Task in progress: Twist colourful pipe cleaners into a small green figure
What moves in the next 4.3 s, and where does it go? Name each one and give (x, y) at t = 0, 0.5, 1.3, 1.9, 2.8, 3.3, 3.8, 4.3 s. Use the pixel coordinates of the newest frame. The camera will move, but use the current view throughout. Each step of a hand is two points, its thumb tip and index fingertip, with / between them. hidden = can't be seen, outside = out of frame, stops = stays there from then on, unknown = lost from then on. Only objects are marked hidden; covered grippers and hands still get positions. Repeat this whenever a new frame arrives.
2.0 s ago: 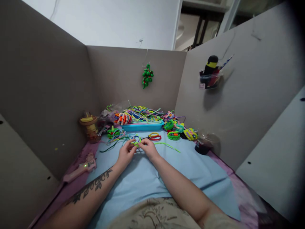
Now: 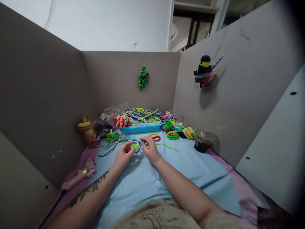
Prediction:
right hand: (142, 144)/(139, 140) (141, 144)/(138, 145) (140, 147)/(137, 147) (138, 147)/(136, 145) (140, 147)/(137, 148) (138, 146)/(137, 147) (138, 147)/(137, 148) (141, 147)/(139, 146)

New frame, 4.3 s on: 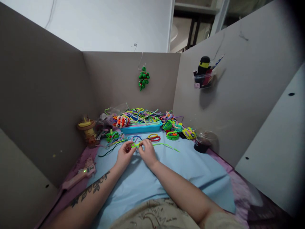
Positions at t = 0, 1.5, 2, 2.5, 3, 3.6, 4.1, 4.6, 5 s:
left hand: (136, 148)/(133, 143) (132, 145)/(131, 141) (132, 146)/(131, 142) (130, 144)/(129, 140) (136, 149)/(136, 145) stops
right hand: (141, 147)/(139, 146) (138, 149)/(132, 146) (136, 152)/(129, 151) (139, 145)/(136, 142) (138, 146)/(138, 146) stops

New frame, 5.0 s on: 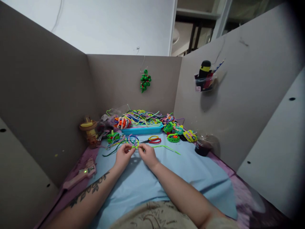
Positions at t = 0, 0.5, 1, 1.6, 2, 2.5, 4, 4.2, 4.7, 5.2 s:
small green and multicoloured pipe cleaner figure: (134, 144) (134, 144) (136, 146) (139, 149) (138, 147) (137, 146) stops

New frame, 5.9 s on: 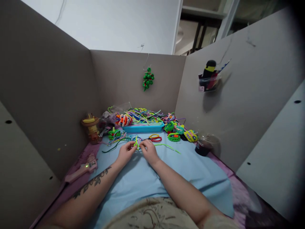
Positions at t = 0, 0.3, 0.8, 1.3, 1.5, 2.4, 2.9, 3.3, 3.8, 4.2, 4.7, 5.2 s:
left hand: (137, 147)/(137, 144) (140, 148)/(140, 145) (137, 146)/(134, 143) (138, 148)/(138, 145) (138, 148)/(138, 144) (139, 147)/(136, 142) (139, 148)/(135, 143) (138, 149)/(136, 144) (135, 146)/(131, 142) (137, 147)/(132, 143) (136, 145)/(132, 143) (139, 150)/(138, 146)
right hand: (142, 145)/(139, 147) (143, 144)/(141, 146) (141, 144)/(143, 141) (141, 144)/(139, 145) (141, 144)/(140, 147) (140, 144)/(139, 144) (140, 145)/(138, 146) (141, 146)/(139, 148) (140, 146)/(140, 144) (138, 148)/(137, 149) (139, 146)/(137, 147) (141, 145)/(139, 146)

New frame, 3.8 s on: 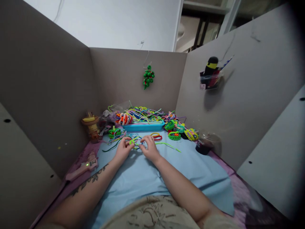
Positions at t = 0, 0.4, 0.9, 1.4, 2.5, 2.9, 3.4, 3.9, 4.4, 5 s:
left hand: (135, 144)/(132, 141) (137, 146)/(132, 142) (136, 144)/(133, 142) (139, 149)/(138, 145) (137, 146)/(133, 143) (139, 148)/(135, 143) (135, 143)/(132, 139) stops
right hand: (140, 145)/(140, 142) (138, 147)/(137, 148) (139, 145)/(137, 145) (141, 144)/(139, 145) (138, 145)/(137, 144) (138, 145)/(137, 146) (139, 143)/(138, 143) (139, 144)/(139, 144) (138, 145)/(139, 145) (140, 143)/(141, 143)

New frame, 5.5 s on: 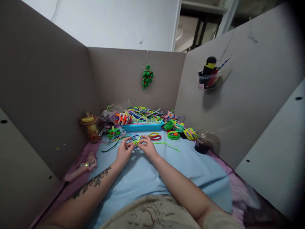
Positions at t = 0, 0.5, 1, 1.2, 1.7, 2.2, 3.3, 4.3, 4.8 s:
small green and multicoloured pipe cleaner figure: (136, 141) (131, 137) (130, 138) (131, 138) (135, 139) (135, 140) (136, 142) stops
long neon green pipe cleaner: (167, 145) (167, 145) (167, 145) (163, 143) (158, 148) (158, 149) (161, 145) stops
left hand: (136, 144)/(132, 139) (129, 139)/(124, 137) (127, 140)/(124, 137) (128, 140)/(125, 137) (136, 144)/(134, 138) (135, 144)/(134, 138) (134, 143)/(134, 139) (136, 144)/(136, 140) (136, 144)/(136, 141)
right hand: (138, 144)/(138, 144) (147, 145)/(145, 141) (151, 144)/(149, 142) (147, 144)/(145, 142) (138, 145)/(136, 144) (138, 146)/(136, 146) (141, 143)/(139, 143) stops

